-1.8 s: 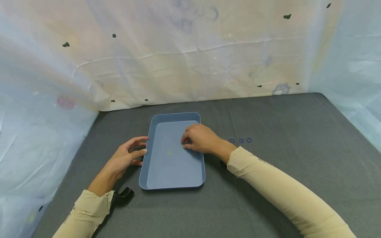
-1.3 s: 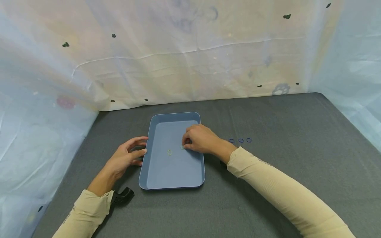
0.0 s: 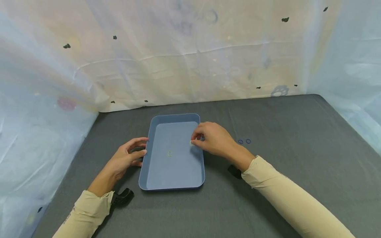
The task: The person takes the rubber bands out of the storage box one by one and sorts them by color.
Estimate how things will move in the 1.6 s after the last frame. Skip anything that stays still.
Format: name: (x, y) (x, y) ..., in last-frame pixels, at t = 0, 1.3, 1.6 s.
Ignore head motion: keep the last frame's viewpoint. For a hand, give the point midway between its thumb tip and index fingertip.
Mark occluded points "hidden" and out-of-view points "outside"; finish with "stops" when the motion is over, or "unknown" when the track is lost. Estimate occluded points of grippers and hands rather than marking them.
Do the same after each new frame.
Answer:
yellow rubber band: (191, 143) (209, 147) (211, 146)
right hand: (190, 143) (207, 148) (210, 147)

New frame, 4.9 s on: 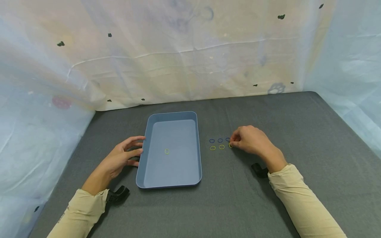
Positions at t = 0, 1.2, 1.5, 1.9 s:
right hand: (229, 145) (229, 148) (228, 147) (221, 145)

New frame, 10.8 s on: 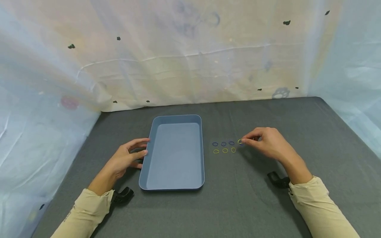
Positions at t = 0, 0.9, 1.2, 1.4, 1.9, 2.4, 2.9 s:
yellow rubber band: (240, 141) (244, 143) (243, 145) (242, 147) stops
right hand: (240, 142) (245, 143) (244, 146) (243, 148) (243, 149) (243, 148) (242, 151)

